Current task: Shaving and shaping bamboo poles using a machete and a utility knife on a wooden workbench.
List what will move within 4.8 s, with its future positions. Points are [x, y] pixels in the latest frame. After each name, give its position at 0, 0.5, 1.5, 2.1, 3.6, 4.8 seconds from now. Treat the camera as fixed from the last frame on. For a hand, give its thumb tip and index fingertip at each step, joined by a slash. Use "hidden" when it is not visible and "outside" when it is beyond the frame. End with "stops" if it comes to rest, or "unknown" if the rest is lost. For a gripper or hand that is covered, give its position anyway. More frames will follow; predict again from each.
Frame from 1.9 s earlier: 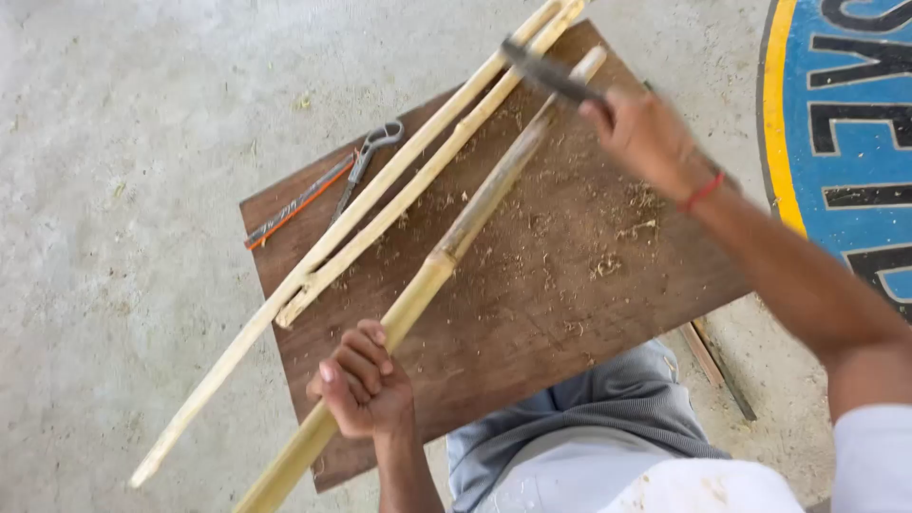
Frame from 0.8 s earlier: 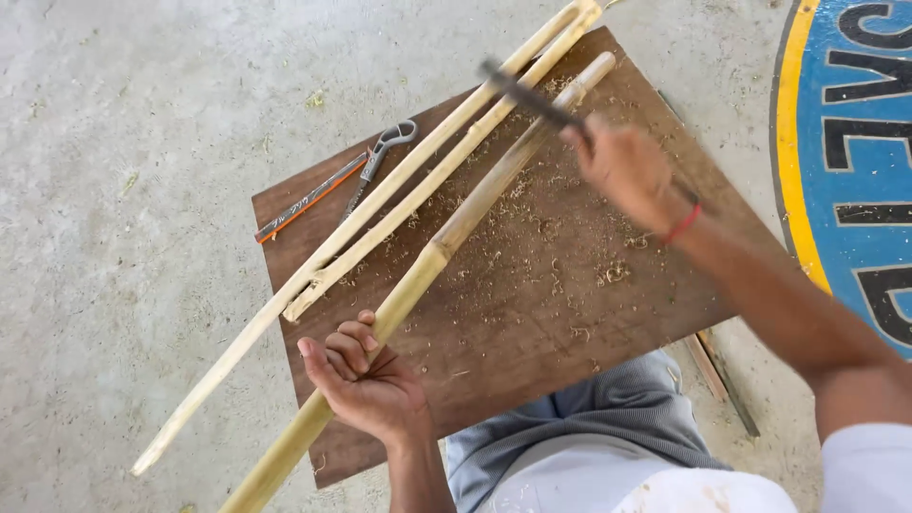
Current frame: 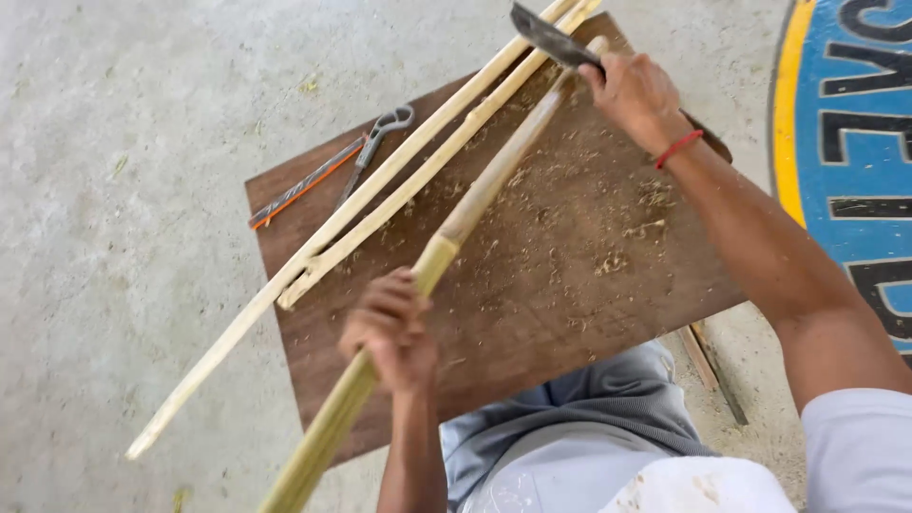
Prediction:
green-yellow bamboo pole: [439, 252] [466, 262] [472, 272] [457, 264] [456, 300] [416, 263]
machete with brown handle: [601, 71] [566, 151] [563, 162] [561, 161] [635, 102] [619, 104]
left hand: [389, 307]/[406, 332] [461, 356]/[454, 369] [483, 371]/[460, 383] [434, 346]/[444, 363] [442, 418]/[432, 417] [345, 335]/[366, 370]
right hand: [585, 70]/[604, 87] [552, 156]/[577, 164] [558, 163]/[581, 175] [556, 164]/[575, 170] [619, 104]/[635, 135] [596, 95]/[607, 121]

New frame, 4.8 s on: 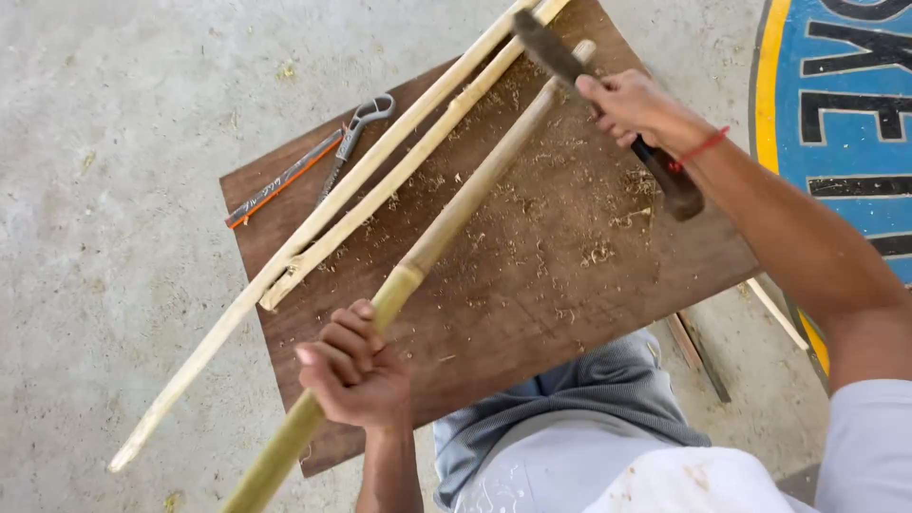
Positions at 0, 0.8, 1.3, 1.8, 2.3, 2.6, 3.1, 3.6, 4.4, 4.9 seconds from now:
green-yellow bamboo pole: [405, 279] [391, 293] [377, 286] [382, 281] [393, 275] [386, 281] [388, 278] [388, 273] [393, 270] [382, 273]
machete with brown handle: [604, 105] [601, 124] [606, 137] [602, 149] [611, 117] [607, 128] [638, 115] [624, 134] [620, 137] [623, 116]
left hand: [333, 359]/[357, 393] [282, 354]/[325, 386] [248, 367]/[291, 364] [257, 357]/[297, 355] [249, 362]/[310, 365] [235, 350]/[291, 367] [239, 346]/[297, 353] [239, 344]/[295, 343] [231, 381]/[287, 340] [237, 392]/[280, 349]
right hand: [580, 97]/[592, 122] [586, 89]/[594, 120] [584, 114]/[595, 142] [580, 113]/[594, 137] [596, 95]/[599, 127] [591, 101]/[599, 132] [602, 105]/[615, 134] [601, 119]/[619, 150] [591, 126]/[605, 156] [595, 109]/[603, 140]

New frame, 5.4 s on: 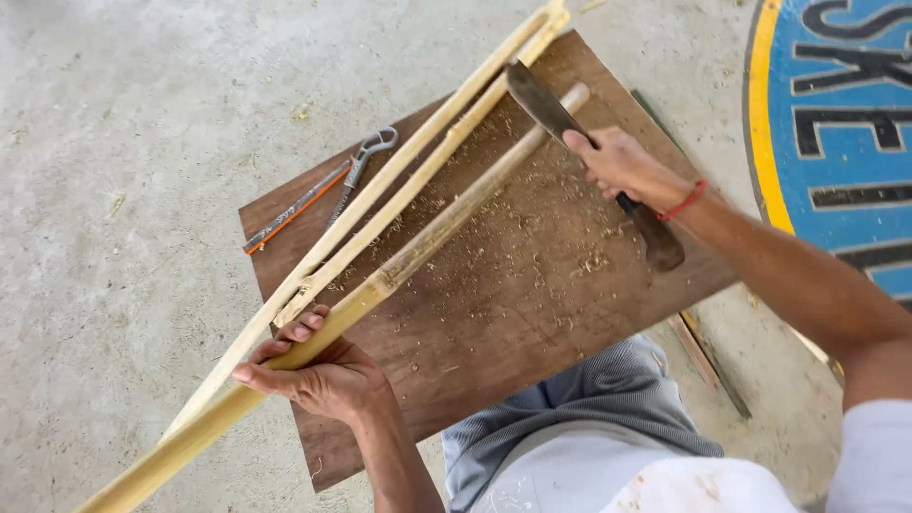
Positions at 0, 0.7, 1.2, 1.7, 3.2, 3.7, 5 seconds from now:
green-yellow bamboo pole: [378, 286] [375, 289] [391, 300] [391, 311] [382, 311] [392, 317] [406, 316]
machete with brown handle: [591, 154] [591, 139] [597, 143] [600, 147] [590, 165] [605, 150] [569, 176]
left hand: [245, 382]/[289, 354] [249, 363]/[288, 348] [265, 383]/[316, 391] [274, 385]/[311, 406] [260, 382]/[305, 412] [276, 393]/[311, 417] [317, 402]/[341, 421]
right hand: [572, 134]/[584, 163] [570, 130]/[583, 156] [570, 128]/[586, 156] [583, 128]/[592, 157] [577, 140]/[582, 169] [588, 128]/[600, 156] [543, 172]/[555, 174]

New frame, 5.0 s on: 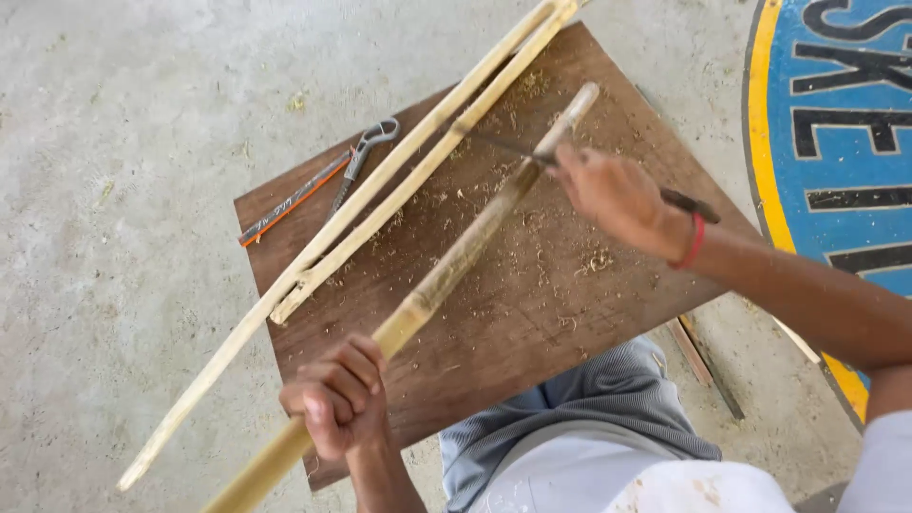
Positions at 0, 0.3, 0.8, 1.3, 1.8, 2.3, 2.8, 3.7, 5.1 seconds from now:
green-yellow bamboo pole: [412, 312] [431, 329] [429, 336] [426, 327] [413, 323] [397, 316] [382, 308] [392, 297] [394, 297]
machete with brown handle: [577, 168] [619, 149] [623, 151] [633, 126] [613, 141] [591, 158] [598, 124] [589, 132] [599, 131]
left hand: [321, 401]/[345, 419] [378, 461]/[377, 452] [380, 471]/[368, 461] [357, 448]/[361, 449] [319, 419]/[341, 437] [280, 382]/[319, 416] [258, 373]/[302, 404] [261, 394]/[319, 404] [276, 386]/[325, 398]
right hand: [551, 163]/[563, 166] [614, 146]/[622, 148] [623, 133]/[635, 135] [630, 122]/[641, 126] [605, 146]/[610, 148] [590, 141]/[598, 143] [588, 124]/[593, 128] [577, 130]/[585, 127] [583, 103]/[591, 132]

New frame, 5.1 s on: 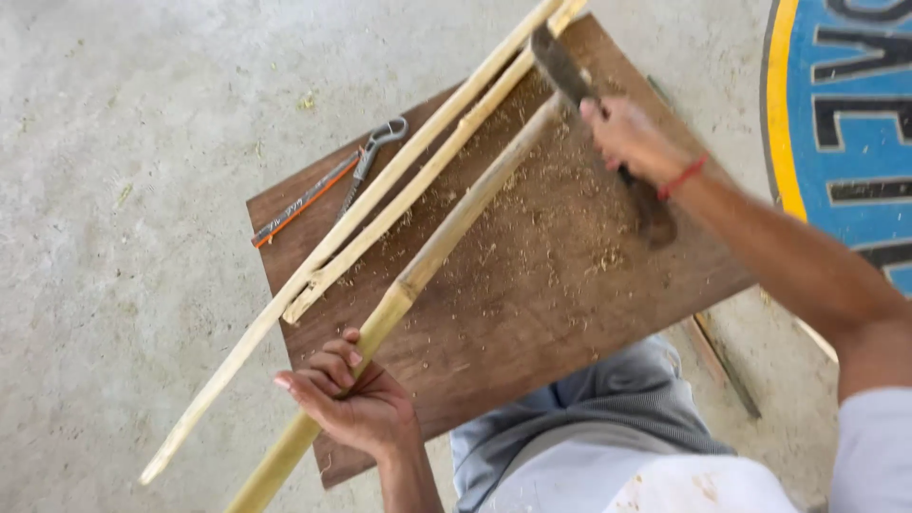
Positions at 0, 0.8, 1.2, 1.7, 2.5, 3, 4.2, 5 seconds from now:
green-yellow bamboo pole: [398, 299] [394, 296] [401, 300] [418, 272] [420, 276] [427, 279] [431, 287] [421, 270]
machete with brown handle: [601, 127] [599, 130] [605, 134] [509, 192] [584, 102] [565, 131] [599, 109] [565, 148]
left hand: [284, 388]/[332, 399] [272, 381]/[321, 401] [288, 376]/[334, 404] [309, 356]/[358, 369] [316, 360]/[364, 375] [325, 369]/[370, 380] [341, 363]/[379, 384] [312, 364]/[361, 362]
right hand: [584, 99]/[594, 127] [575, 108]/[583, 129] [592, 101]/[594, 129] [506, 205]/[525, 203] [569, 108]/[590, 120] [549, 138]/[567, 146] [585, 113]/[605, 125] [555, 155]/[582, 164]

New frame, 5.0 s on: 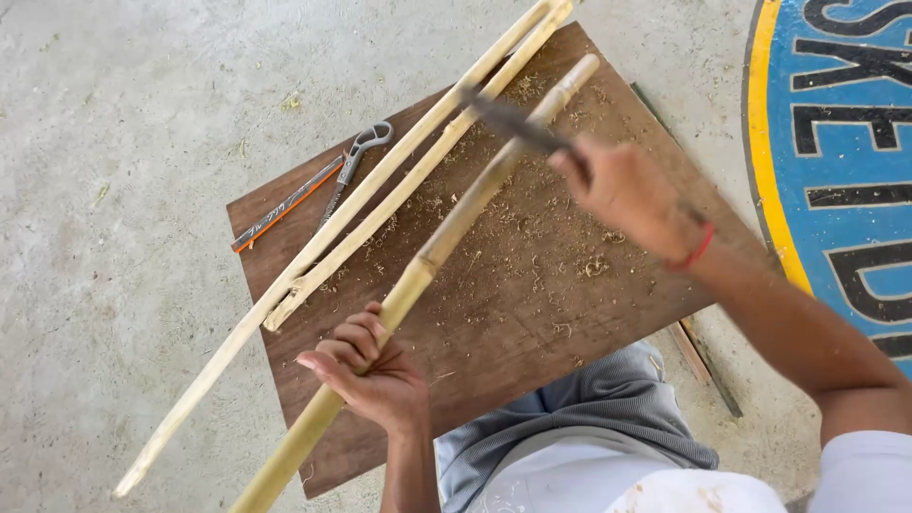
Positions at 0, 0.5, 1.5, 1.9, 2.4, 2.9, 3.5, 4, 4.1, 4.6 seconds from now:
green-yellow bamboo pole: [419, 274] [420, 275] [426, 279] [420, 284] [422, 284] [445, 302] [442, 298] [447, 301] [453, 306] [446, 306]
machete with brown handle: [567, 152] [611, 116] [624, 122] [619, 116] [617, 111] [556, 191] [562, 156] [564, 147] [590, 116] [603, 102]
left hand: [305, 369]/[355, 367] [316, 362]/[359, 365] [324, 362]/[370, 367] [313, 368]/[362, 382] [318, 368]/[364, 384] [431, 420]/[427, 410] [453, 411]/[426, 419] [468, 413]/[432, 427] [468, 416]/[431, 437] [456, 417]/[424, 435]
right hand: [557, 159]/[583, 169] [580, 113]/[603, 126] [606, 121]/[631, 135] [601, 119]/[624, 132] [599, 125]/[618, 136] [538, 204]/[557, 205] [540, 163]/[571, 168] [545, 164]/[563, 161] [557, 120]/[580, 124] [576, 105]/[594, 112]

